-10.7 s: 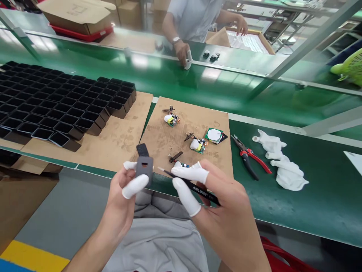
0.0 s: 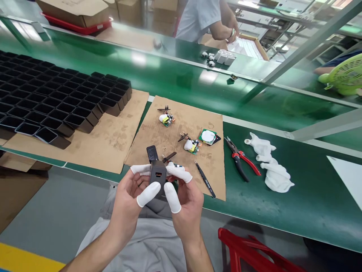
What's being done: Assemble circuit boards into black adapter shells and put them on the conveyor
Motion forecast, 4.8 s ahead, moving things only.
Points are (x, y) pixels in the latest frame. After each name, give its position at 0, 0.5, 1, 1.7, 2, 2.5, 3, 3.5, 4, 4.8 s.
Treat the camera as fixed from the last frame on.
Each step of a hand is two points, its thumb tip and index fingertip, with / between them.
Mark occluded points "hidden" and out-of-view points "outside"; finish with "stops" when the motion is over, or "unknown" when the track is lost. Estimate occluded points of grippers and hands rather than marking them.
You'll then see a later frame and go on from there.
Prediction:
black adapter shell with circuit board and plug cap: (158, 175) (156, 170) (149, 169) (152, 175) (149, 174) (148, 173) (148, 173) (145, 165) (148, 170) (146, 175)
black tweezers: (205, 180) (206, 184) (187, 193) (180, 192) (173, 191) (170, 191) (169, 191) (184, 193) (180, 194) (168, 193)
left hand: (163, 182)/(152, 169) (163, 177)/(149, 163) (153, 177)/(141, 164) (155, 180)/(142, 168) (152, 178)/(141, 168) (148, 180)/(140, 168) (147, 181)/(141, 167) (149, 172)/(139, 158) (152, 179)/(138, 160) (147, 180)/(140, 165)
right hand: (165, 181)/(166, 169) (200, 178)/(198, 178) (179, 186)/(171, 182) (175, 184)/(167, 181) (164, 183)/(153, 185) (159, 182)/(151, 172) (160, 181)/(150, 174) (176, 185)/(168, 181) (169, 184)/(162, 181) (159, 183)/(160, 198)

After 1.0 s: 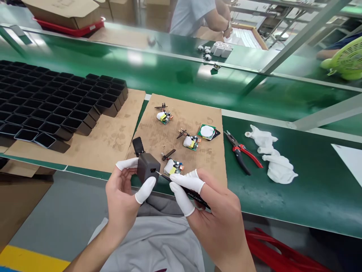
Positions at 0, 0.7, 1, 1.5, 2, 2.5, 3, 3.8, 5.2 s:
black tweezers: (186, 190) (179, 188) (173, 188) (170, 189) (170, 188) (184, 190) (180, 190) (169, 191) (212, 176)
left hand: (153, 175)/(140, 163) (155, 179)/(140, 167) (151, 177)/(139, 167) (148, 178)/(139, 167) (147, 179)/(140, 166) (148, 171)/(138, 157) (151, 177)/(137, 160) (147, 179)/(138, 164) (141, 172)/(140, 165)
right hand: (178, 183)/(170, 179) (175, 181)/(166, 178) (163, 181)/(154, 184) (158, 180)/(150, 171) (160, 179)/(150, 172) (176, 182)/(168, 178) (169, 181)/(161, 178) (159, 181)/(160, 196) (149, 168)/(153, 157)

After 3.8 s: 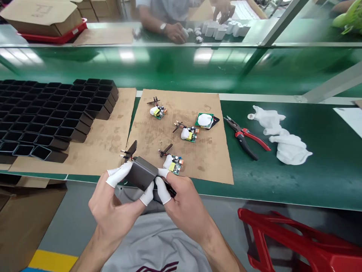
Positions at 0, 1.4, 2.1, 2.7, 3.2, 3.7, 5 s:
black adapter shell with circuit board and plug cap: (142, 174) (148, 162) (147, 160) (139, 167) (161, 176) (162, 178) (159, 173)
black tweezers: (169, 188) (217, 166) stops
left hand: (145, 178)/(132, 165) (141, 171)/(139, 165) (139, 171)/(141, 163) (141, 167)/(128, 151) (158, 180)/(144, 158) (150, 176)/(149, 159) (155, 189)/(144, 167)
right hand: (157, 179)/(160, 194) (146, 167)/(149, 156) (149, 164)/(145, 149) (151, 160)/(154, 154) (164, 174)/(157, 166) (164, 169)/(153, 169) (164, 167)/(157, 164)

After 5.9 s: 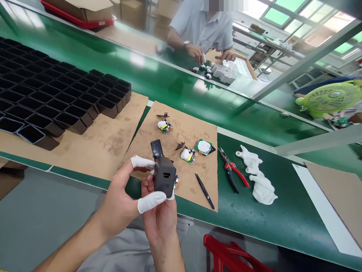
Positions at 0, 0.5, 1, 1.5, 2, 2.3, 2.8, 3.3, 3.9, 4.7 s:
black adapter shell with circuit board and plug cap: (164, 178) (163, 177) (149, 170) (149, 171) (146, 180) (146, 183) (146, 173) (145, 171) (148, 172) (142, 172)
left hand: (160, 191)/(153, 169) (157, 188)/(151, 168) (136, 179)/(142, 161) (139, 178)/(142, 166) (141, 187)/(145, 169) (140, 190)/(146, 172) (149, 178)/(145, 168) (142, 177)/(142, 175) (142, 179)/(142, 173) (136, 179)/(138, 175)
right hand: (168, 173)/(157, 171) (166, 176)/(156, 170) (150, 181)/(154, 169) (151, 182)/(153, 168) (159, 182)/(146, 158) (156, 180)/(151, 163) (158, 179)/(150, 172) (162, 183)/(146, 182) (156, 180)/(143, 176) (149, 182)/(140, 173)

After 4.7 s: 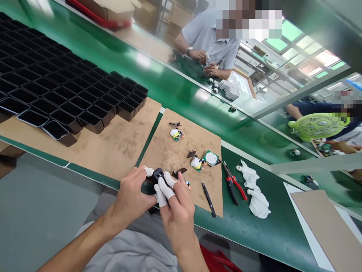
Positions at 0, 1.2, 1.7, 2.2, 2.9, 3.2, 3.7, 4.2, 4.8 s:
black adapter shell with circuit board and plug cap: (157, 178) (158, 175) (166, 187) (164, 181) (161, 171) (162, 170) (157, 169) (160, 170) (157, 170)
left hand: (150, 184)/(153, 180) (153, 180)/(157, 173) (173, 192)/(172, 173) (167, 190)/(159, 169) (154, 178)/(163, 163) (155, 182)/(160, 159) (153, 170)/(158, 162) (155, 165)/(158, 164) (153, 162)/(151, 157)
right hand: (162, 188)/(156, 179) (161, 186)/(157, 174) (177, 181)/(166, 174) (173, 185)/(173, 177) (166, 183)/(163, 167) (166, 183)/(164, 167) (161, 177)/(157, 166) (161, 184)/(160, 170) (158, 181)/(153, 169)

